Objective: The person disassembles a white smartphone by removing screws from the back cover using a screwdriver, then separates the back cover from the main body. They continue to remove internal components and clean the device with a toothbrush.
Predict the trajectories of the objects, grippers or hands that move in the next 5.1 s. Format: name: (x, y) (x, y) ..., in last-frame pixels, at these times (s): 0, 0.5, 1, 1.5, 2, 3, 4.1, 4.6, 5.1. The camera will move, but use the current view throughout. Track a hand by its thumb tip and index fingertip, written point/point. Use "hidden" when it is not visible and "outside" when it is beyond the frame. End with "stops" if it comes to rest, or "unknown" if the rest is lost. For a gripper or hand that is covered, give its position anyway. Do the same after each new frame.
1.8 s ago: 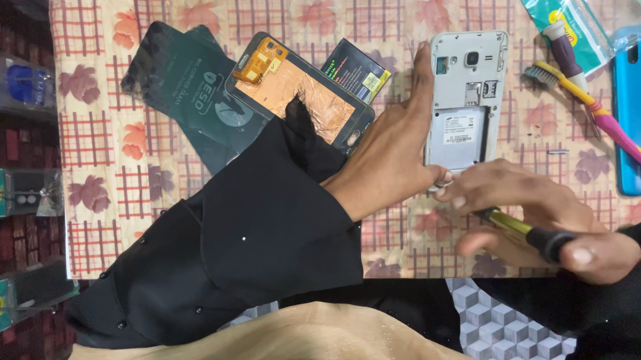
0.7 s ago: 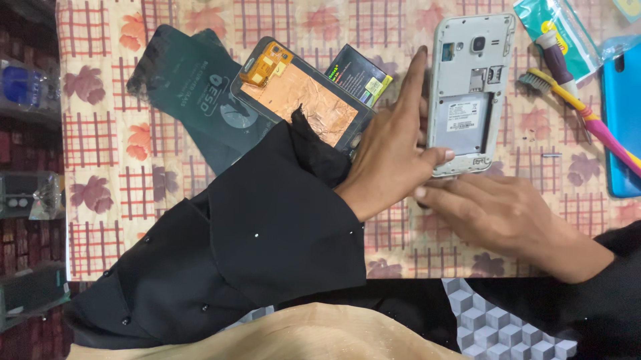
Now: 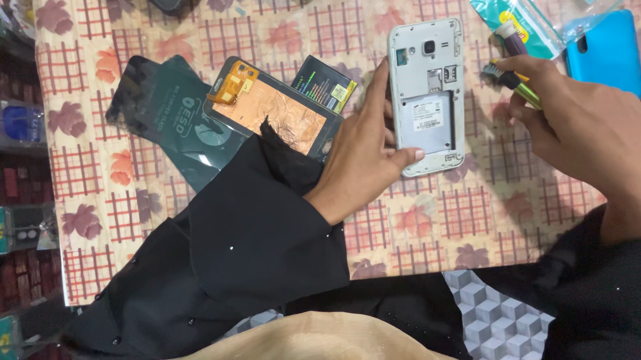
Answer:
white smartphone body: (428, 97) (429, 110) (421, 134) (411, 139) stops
green and black screwdriver: (523, 90) (561, 80) (561, 140) (540, 179) (535, 175) (524, 163) (526, 165) (527, 174) (520, 159)
left hand: (417, 154)/(387, 56) (415, 162)/(390, 65) (424, 134)/(416, 132) (418, 128)/(411, 128) (417, 127)/(408, 129) stops
right hand: (517, 111)/(515, 62) (558, 97)/(578, 46) (570, 145)/(581, 112) (525, 201)/(527, 161) (507, 190)/(519, 151) (470, 188)/(546, 137) (465, 167)/(491, 148) (474, 174)/(469, 161) (456, 167)/(484, 135)

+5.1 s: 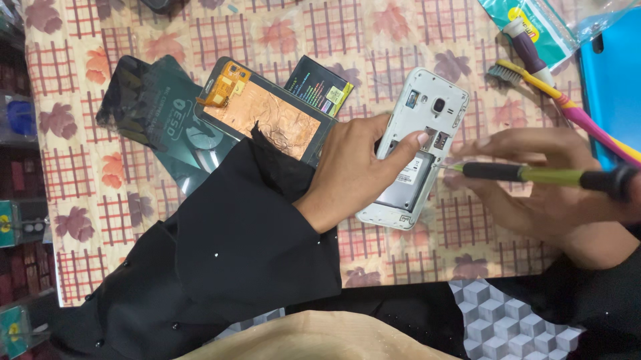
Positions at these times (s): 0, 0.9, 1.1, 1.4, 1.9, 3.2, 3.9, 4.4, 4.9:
white smartphone body: (416, 149) (412, 160) (413, 163) (413, 164) (413, 168) (421, 165) (417, 167) stops
green and black screwdriver: (536, 175) (468, 198) (458, 215) (455, 206) (459, 209) (545, 160) (562, 198) (557, 201) (562, 205)
left hand: (422, 138)/(412, 137) (423, 145)/(412, 142) (426, 149)/(412, 146) (428, 149)/(415, 144) (429, 153)/(413, 148) (432, 175)/(437, 147) (428, 172)/(427, 136) (427, 170)/(427, 142) (428, 172)/(428, 142)
right hand: (466, 180)/(498, 149) (453, 197)/(463, 170) (449, 197)/(440, 182) (452, 197)/(429, 193) (455, 199)/(417, 205) (494, 173)/(555, 136) (507, 199)/(542, 166) (508, 195)/(526, 171) (517, 200)/(536, 186)

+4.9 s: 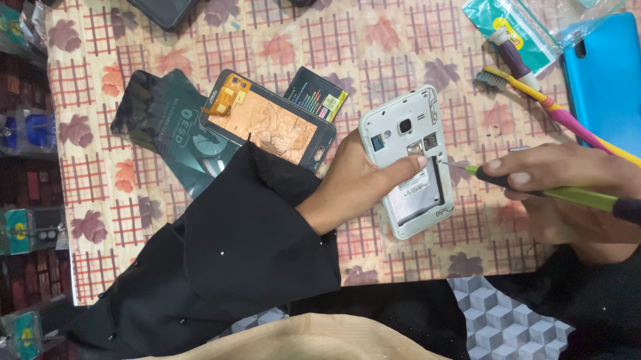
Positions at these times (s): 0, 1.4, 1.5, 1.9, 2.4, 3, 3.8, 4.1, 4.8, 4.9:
white smartphone body: (409, 162) (409, 162) (409, 162) (412, 164) (421, 183) (425, 193) stops
green and black screwdriver: (546, 191) (539, 190) (541, 189) (543, 149) (491, 137) (558, 187) (540, 200) (537, 203) (520, 198) (524, 202)
left hand: (419, 164)/(420, 136) (419, 164)/(418, 138) (420, 163)/(419, 137) (423, 168)/(424, 136) (423, 154)/(426, 145) (425, 163)/(424, 160) stops
right hand: (505, 189)/(521, 173) (499, 200)/(518, 166) (506, 216)/(513, 165) (510, 157)/(547, 109) (445, 181)/(471, 92) (573, 216)/(562, 178) (497, 232)/(521, 198) (474, 201)/(525, 179) (487, 212)/(538, 158) (488, 218)/(530, 169)

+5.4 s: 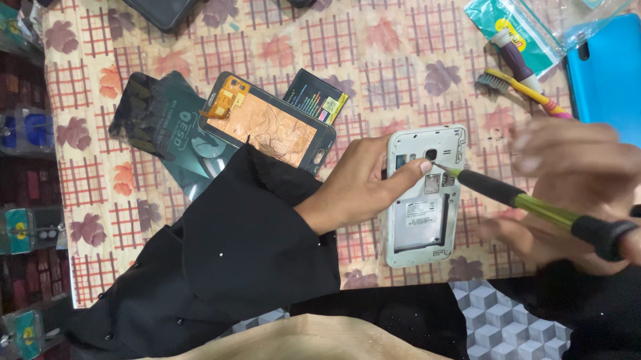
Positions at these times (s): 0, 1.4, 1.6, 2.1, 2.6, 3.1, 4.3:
green and black screwdriver: (529, 203) (548, 206) (554, 218) (490, 156) (474, 155) (479, 146) (478, 142)
left hand: (426, 167)/(427, 161) (428, 177)/(425, 170) (428, 179)/(425, 170) (424, 211)/(418, 136) (422, 208)/(403, 140) (427, 207)/(402, 141) (418, 208)/(393, 136)
right hand: (483, 216)/(538, 173) (517, 205)/(557, 183) (508, 209)/(534, 203) (448, 222)/(463, 110) (437, 204)/(456, 131) (437, 201)/(461, 135) (435, 197)/(452, 132)

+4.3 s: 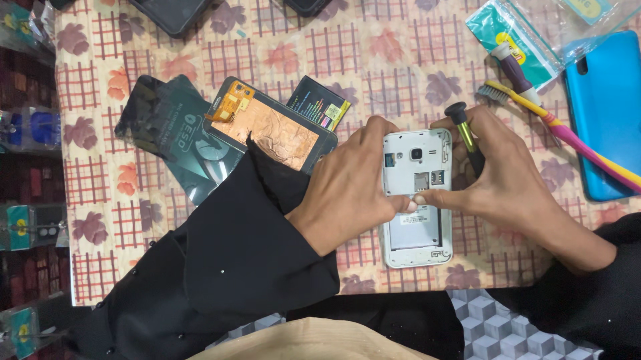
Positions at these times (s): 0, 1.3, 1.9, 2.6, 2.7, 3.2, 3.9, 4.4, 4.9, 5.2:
white smartphone body: (418, 198) (432, 190) (421, 191) (414, 203) (419, 184) (428, 174) (429, 175) (418, 197) (426, 209) (430, 215)
green and black screwdriver: (470, 143) (495, 144) (576, 113) (476, 159) (477, 171) (488, 151) (475, 144) (466, 164) (542, 153) (532, 192)
left hand: (413, 205)/(389, 135) (426, 203)/(417, 115) (416, 201)/(399, 115) (407, 207)/(389, 134) (411, 196)/(386, 123) (405, 176)/(371, 143) (400, 176)/(368, 143) (390, 193)/(386, 139) (402, 204)/(394, 151) (406, 210)/(399, 157)
right hand: (429, 196)/(446, 134) (435, 192)/(468, 113) (515, 141)/(640, 48) (434, 218)/(453, 129) (436, 225)/(452, 135) (446, 180)/(466, 119) (450, 188)/(447, 118) (426, 213)/(440, 140) (545, 151)/(534, 132) (515, 197)/(522, 197)

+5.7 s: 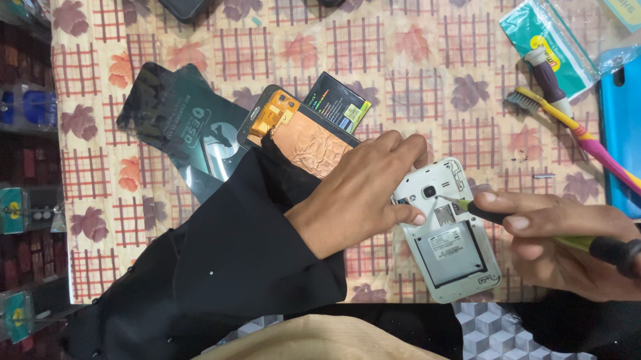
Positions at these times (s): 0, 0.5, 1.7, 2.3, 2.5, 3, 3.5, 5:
white smartphone body: (446, 230) (447, 230) (447, 229) (445, 230) (437, 229) (437, 227) (436, 213) (434, 214)
green and black screwdriver: (551, 233) (554, 241) (522, 236) outside (617, 83) (545, 72) (541, 93) (541, 93)
purple and white screwdriver: (548, 81) (548, 81) (548, 81) (548, 81) (548, 81) (565, 71) (591, 196) (542, 261)
left hand: (422, 222)/(419, 168) (423, 226)/(420, 168) (422, 224)/(419, 165) (419, 219)/(420, 166) (409, 212)/(423, 158) (410, 233)/(418, 153) (426, 224)/(428, 132) (424, 226)/(422, 146)
right hand: (531, 261)/(518, 229) (606, 254)/(506, 238) (585, 260)/(483, 228) (612, 132)/(611, 118) (620, 97)/(617, 84) (552, 89)/(567, 64) (578, 197)/(564, 184) (576, 294)/(515, 249)

